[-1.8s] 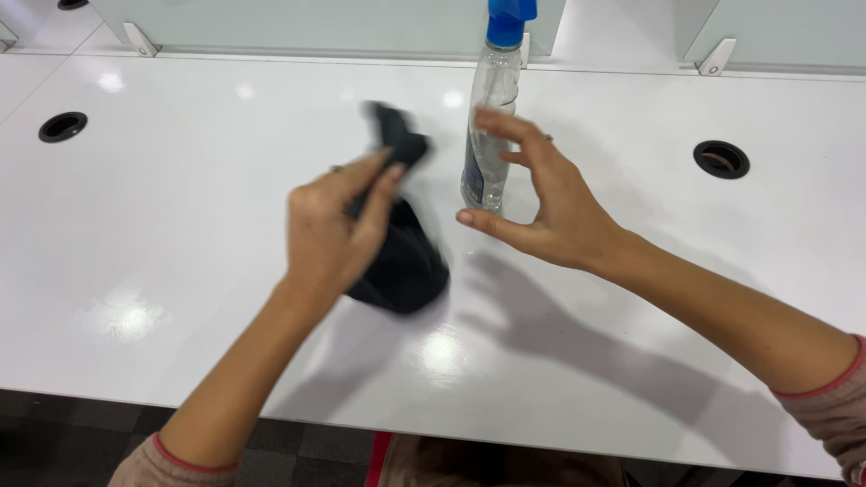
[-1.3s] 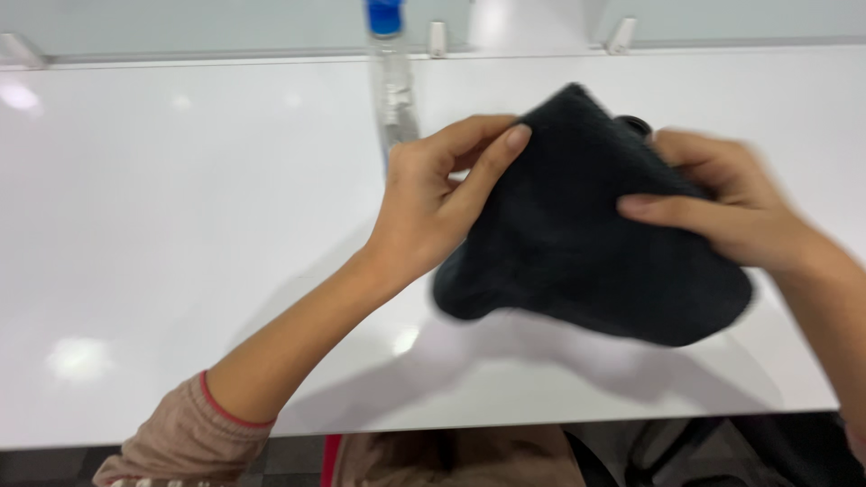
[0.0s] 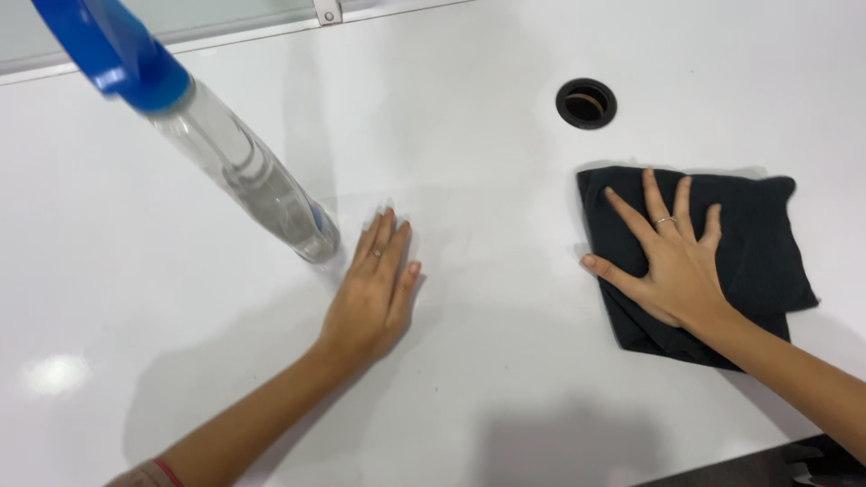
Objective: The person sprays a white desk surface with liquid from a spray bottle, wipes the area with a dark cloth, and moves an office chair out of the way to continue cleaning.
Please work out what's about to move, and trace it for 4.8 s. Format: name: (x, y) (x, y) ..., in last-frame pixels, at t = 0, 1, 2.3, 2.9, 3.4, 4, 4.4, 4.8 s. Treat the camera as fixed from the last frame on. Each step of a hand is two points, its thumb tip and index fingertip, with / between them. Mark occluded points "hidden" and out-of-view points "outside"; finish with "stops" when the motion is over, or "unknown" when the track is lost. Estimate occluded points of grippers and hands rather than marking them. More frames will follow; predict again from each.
dark cloth: (697, 264) (704, 202) (508, 351) (541, 256) (555, 234) (739, 157) (800, 100) (746, 6)
left hand: (413, 266)/(400, 227) (420, 262)/(407, 225) (417, 260)/(411, 227) (413, 260)/(407, 217) (409, 257)/(408, 219) (456, 199)/(427, 167) (485, 123)/(448, 92) (480, 123)/(446, 93)
right hand: (583, 270)/(607, 198) (590, 233)/(619, 176) (416, 419)/(407, 371) (430, 328)/(457, 238) (436, 285)/(469, 201) (593, 220)/(600, 145) (644, 157)/(656, 105) (615, 75)/(625, 33)

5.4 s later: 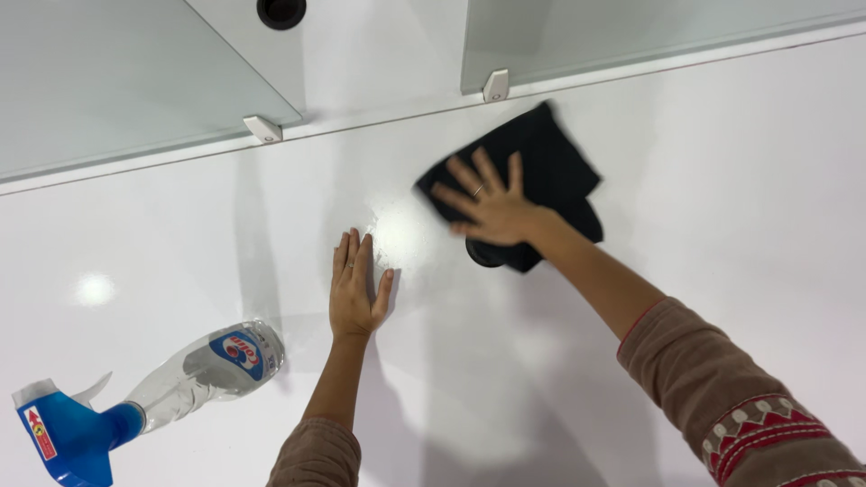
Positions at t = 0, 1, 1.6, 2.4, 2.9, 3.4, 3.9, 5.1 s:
dark cloth: (517, 187) (542, 202) (425, 445) (393, 285) (400, 283) (407, 289) stops
left hand: (389, 267)/(367, 236) (387, 268)/(359, 238) (390, 313)/(370, 274) (437, 286)/(423, 248) (438, 284)/(432, 258) (546, 349)/(536, 307) outside outside
right hand: (451, 233)/(438, 189) (479, 220)/(485, 174) (403, 413)/(399, 367) (537, 396)/(565, 312) (575, 418)/(608, 357) outside outside outside

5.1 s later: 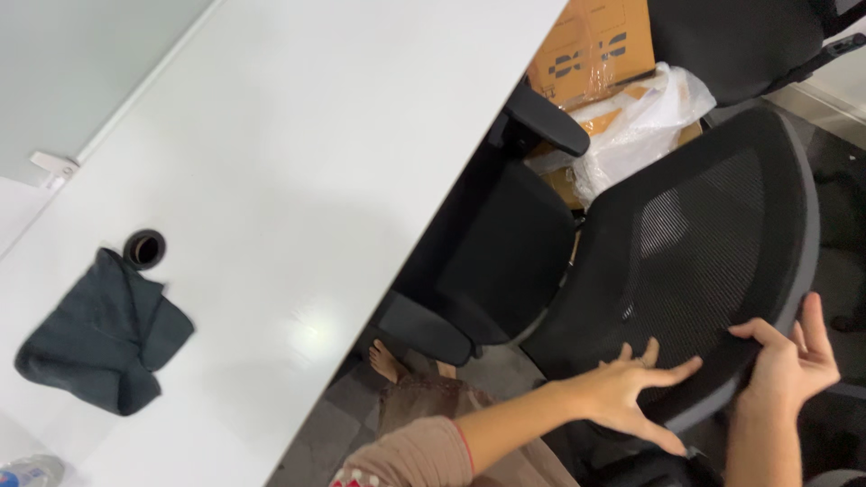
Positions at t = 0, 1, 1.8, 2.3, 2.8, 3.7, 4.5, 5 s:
clear spray bottle with blue trigger: (27, 473) (27, 473) (27, 473) (27, 473) (27, 473) (27, 473) (27, 473) outside
black mesh-back office chair: (616, 271) (631, 288) (659, 330) (663, 386) (479, 229) stops
left hand: (675, 461)/(698, 366) (446, 368)/(435, 317) (496, 425)/(481, 376) (524, 474)/(516, 422) (318, 415)/(284, 393) (180, 437)/(118, 454) (11, 460)/outside outside
right hand: (744, 336)/(814, 290) (780, 359)/(862, 334) (854, 418)/outside unknown

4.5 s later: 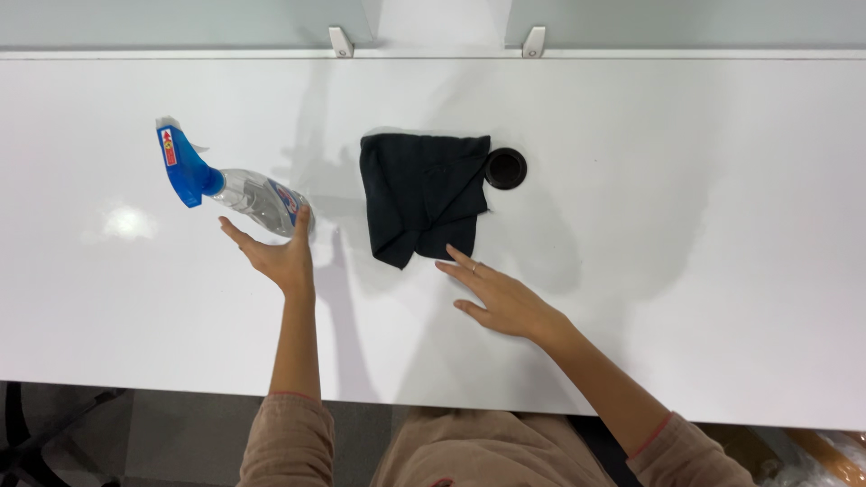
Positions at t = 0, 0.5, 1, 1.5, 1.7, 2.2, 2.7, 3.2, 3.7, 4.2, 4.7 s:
clear spray bottle with blue trigger: (244, 192) (270, 202) (532, 280) (722, 338) (761, 346) (778, 351) (807, 396) (755, 409) (758, 466) outside outside
left hand: (308, 211)/(224, 219) (311, 220)/(289, 210) (534, 312)/(521, 284) (609, 342)/(583, 277) (578, 336)/(545, 271) (573, 339)/(542, 271) (575, 341)/(543, 274) (577, 339)/(543, 274) (581, 330)/(559, 280) (628, 325)/(609, 276) (676, 313)/(654, 267)
right hand: (457, 305)/(440, 266) (428, 311)/(428, 252) (480, 320)/(550, 236) (706, 295)/(728, 288) (748, 308)/(761, 309) (756, 326)/(768, 321) (750, 369)/(763, 355) (720, 408)/(734, 397) (728, 467)/(729, 445) (809, 476)/(818, 460) (865, 439)/outside

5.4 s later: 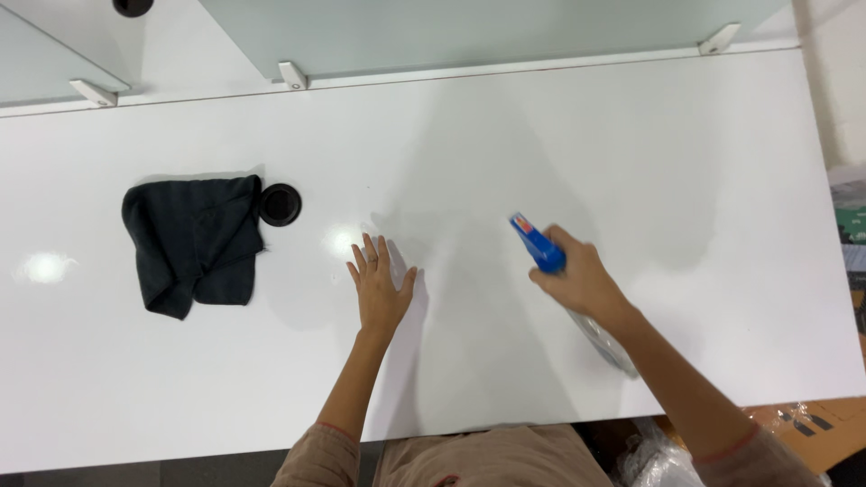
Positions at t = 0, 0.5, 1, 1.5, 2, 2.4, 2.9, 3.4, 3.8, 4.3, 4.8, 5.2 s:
dark cloth: (193, 242) (193, 242) (193, 242) (193, 242) (201, 250) (277, 285) (434, 287) (369, 191) (336, 131) (529, 118) (362, 222) (544, 230)
clear spray bottle with blue trigger: (575, 300) (534, 247) (317, 305) (110, 386) stops
left hand: (416, 270)/(379, 238) (443, 279)/(396, 227) (349, 318)/(338, 305) (118, 377)/(74, 384) (122, 374)/(80, 382) (264, 346)/(195, 383) (305, 221)/(263, 200) (308, 203)/(272, 180) (310, 199)/(269, 179) (311, 199)/(273, 180) (306, 199)/(275, 179) (300, 202)/(277, 181)
right hand: (535, 273)/(545, 254) (495, 228)/(502, 209) (249, 331)/(265, 280) (199, 344)/(179, 289) (228, 288)/(196, 260) (291, 324)/(283, 296) (430, 314)/(450, 285) (333, 215)/(341, 184) (316, 166)/(292, 141) (509, 119)/(491, 109) (329, 255)/(333, 212) (500, 250)/(520, 200)

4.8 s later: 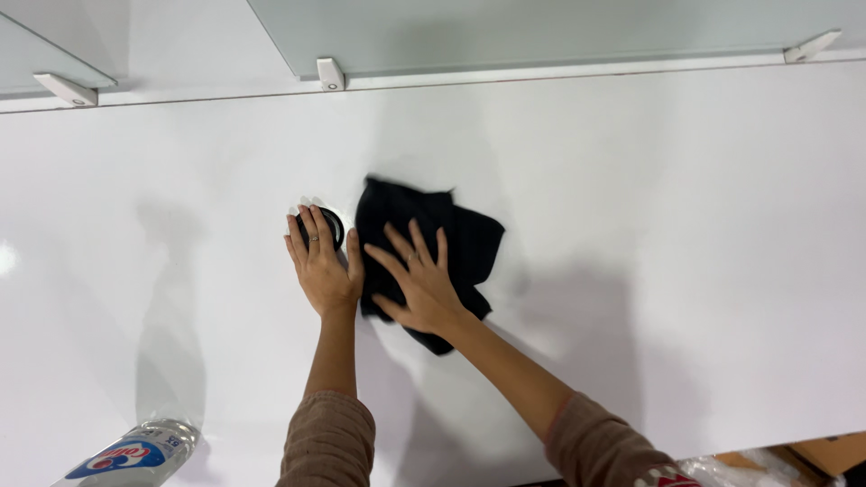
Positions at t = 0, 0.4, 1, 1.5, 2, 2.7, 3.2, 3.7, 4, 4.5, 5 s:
dark cloth: (426, 260) (629, 265) (413, 366) (663, 406) (487, 417) (441, 329) stops
clear spray bottle with blue trigger: (122, 464) (122, 464) (122, 464) (122, 464) (122, 464) (102, 468) (185, 432) (542, 397) (735, 411) (811, 342) outside
left hand: (353, 229)/(313, 204) (343, 231)/(315, 206) (343, 229)/(315, 204) (342, 230)/(312, 206) (332, 276)/(308, 256) (190, 438)/outside (243, 423)/(200, 418) (574, 427)/(546, 384) (739, 457)/(706, 368) (616, 326)/(583, 249) (600, 329)/(573, 255)
right hand: (381, 294)/(385, 244) (568, 282)/(595, 229) (361, 415)/(370, 348) (601, 413)/(631, 366) (463, 475)/(443, 412) (322, 416)/(309, 343) outside/(267, 372) (537, 478)/(563, 367) (736, 392)/(753, 351) (786, 295)/(777, 281) outside/(862, 241)

